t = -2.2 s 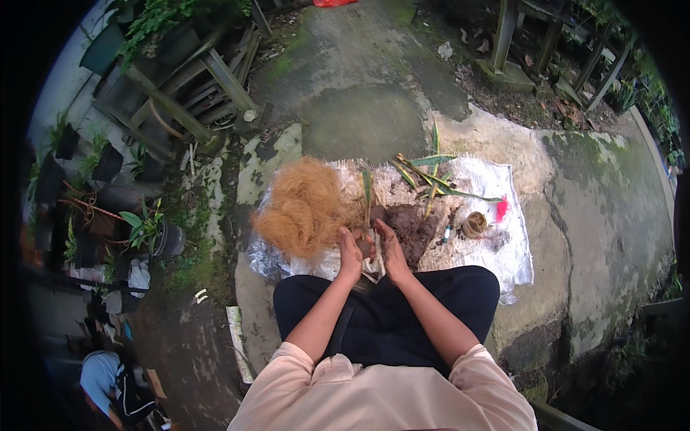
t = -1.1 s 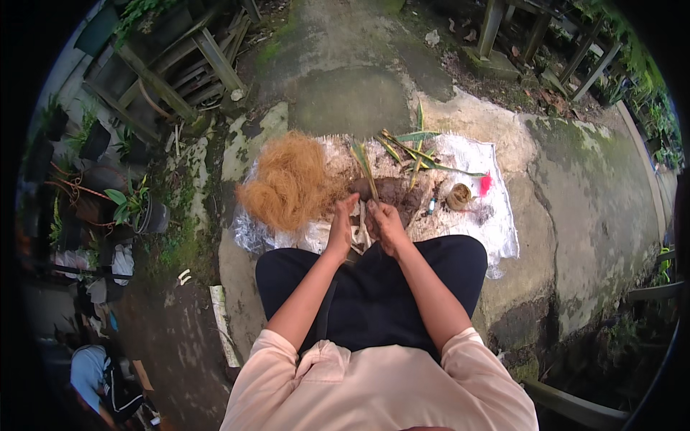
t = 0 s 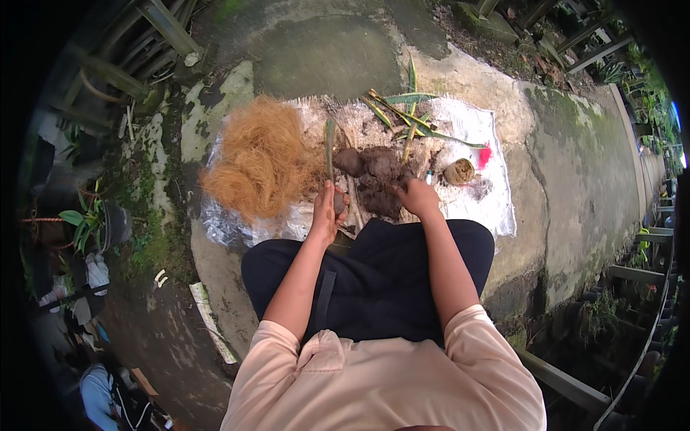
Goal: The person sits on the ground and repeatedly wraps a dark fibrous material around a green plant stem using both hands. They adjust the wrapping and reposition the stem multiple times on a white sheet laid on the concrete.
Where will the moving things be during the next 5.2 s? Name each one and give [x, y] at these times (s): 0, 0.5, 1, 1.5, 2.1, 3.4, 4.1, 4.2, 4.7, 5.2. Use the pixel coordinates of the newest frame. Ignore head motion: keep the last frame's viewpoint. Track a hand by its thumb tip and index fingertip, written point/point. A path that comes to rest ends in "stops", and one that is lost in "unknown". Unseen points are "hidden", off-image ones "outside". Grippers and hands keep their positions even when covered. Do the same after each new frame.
snake plant cutting with soil ball: [336, 197] [339, 197] [336, 197] [335, 195] [334, 196] [334, 200] [332, 195] [332, 195] [332, 195] [314, 188]
left hand: [327, 181]/[339, 194] [331, 180]/[340, 190] [328, 180]/[336, 189] [328, 180]/[336, 189] [327, 179]/[335, 189] [327, 183]/[335, 193] [316, 179]/[335, 190] [316, 179]/[334, 190] [318, 180]/[334, 190] [291, 180]/[313, 182]
right hand: [394, 190]/[405, 188] [389, 191]/[397, 191] [393, 179]/[395, 180] [403, 168]/[401, 178] [409, 156]/[404, 164] [424, 150]/[427, 140] [383, 198]/[378, 182] [383, 197]/[376, 182] [383, 201]/[377, 190] [390, 168]/[389, 156]

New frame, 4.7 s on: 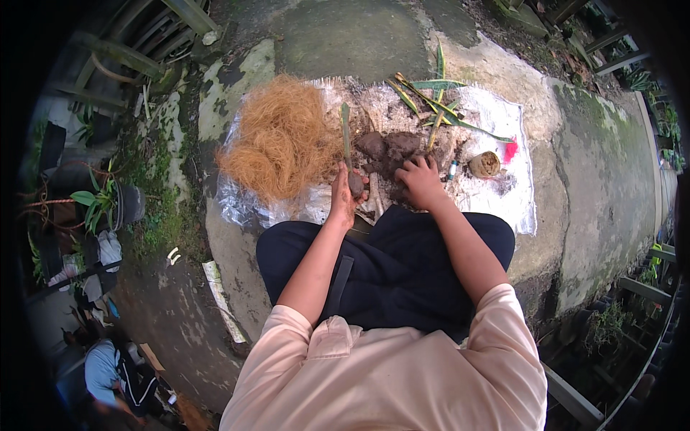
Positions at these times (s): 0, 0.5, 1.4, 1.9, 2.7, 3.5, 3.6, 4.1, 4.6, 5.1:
snake plant cutting with soil ball: [354, 179] [335, 171] [338, 171] [349, 171] [345, 176] [350, 180] [348, 180] [348, 181] [341, 178] [320, 175]
left hand: [340, 162]/[356, 174] [311, 161]/[334, 164] [315, 159]/[339, 162] [341, 162]/[349, 160] [358, 172]/[355, 171] [364, 182]/[361, 176] [361, 180]/[357, 177] [356, 180]/[344, 180] [346, 180]/[336, 177] [331, 170]/[319, 179]
right hand: [405, 188]/[400, 176] [415, 155]/[414, 142] [378, 181]/[374, 169] [414, 159]/[412, 135] [379, 175]/[371, 165] [374, 188]/[371, 160] [373, 188]/[369, 160] [371, 189]/[369, 162] [376, 187]/[371, 164] [395, 166]/[389, 151]

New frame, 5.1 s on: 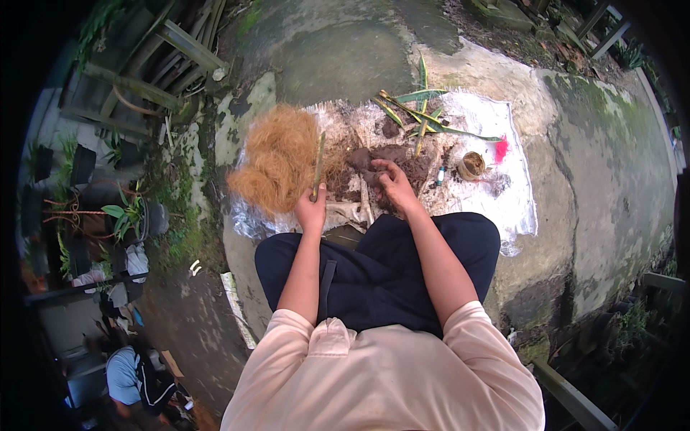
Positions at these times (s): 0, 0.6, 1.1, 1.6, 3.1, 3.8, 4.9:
snake plant cutting with soil ball: [315, 191] [311, 190] [307, 186] [347, 189] [350, 188] [359, 174] [354, 198]
left hand: [323, 185]/[316, 194] [326, 186]/[317, 179] [304, 181]/[316, 183] [342, 181]/[350, 178] [343, 183]/[354, 179] [346, 165]/[359, 164] [325, 189]/[335, 170]
right hand: [378, 177]/[373, 164] [372, 181]/[369, 168] [373, 176]/[372, 166] [377, 172]/[379, 152] [353, 198]/[354, 186] [367, 189]/[367, 175] [364, 183]/[349, 175]

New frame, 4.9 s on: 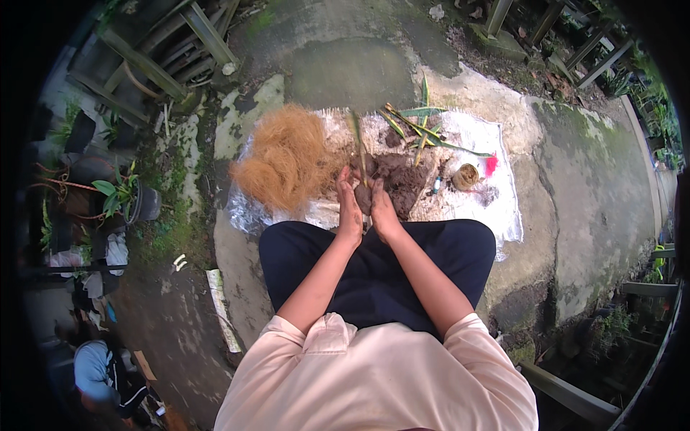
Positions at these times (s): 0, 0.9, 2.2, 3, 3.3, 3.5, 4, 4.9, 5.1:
snake plant cutting with soil ball: [363, 194] [393, 193] [394, 197] [386, 196] [387, 193] [383, 190] [386, 187] [372, 201] [373, 206]
left hand: [340, 182]/[345, 168] [381, 207]/[378, 187] [383, 215]/[378, 188] [382, 212]/[374, 185] [382, 210]/[374, 182] [380, 205]/[374, 182] [369, 193]/[368, 206] [334, 184]/[340, 184] [322, 193]/[330, 182]
right hand: [375, 180]/[358, 173] [385, 188]/[381, 185] [397, 178]/[389, 187] [399, 175]/[382, 190] [401, 176]/[380, 183] [399, 176]/[378, 183] [398, 176]/[383, 178] [379, 191]/[370, 193] [378, 194]/[368, 197]

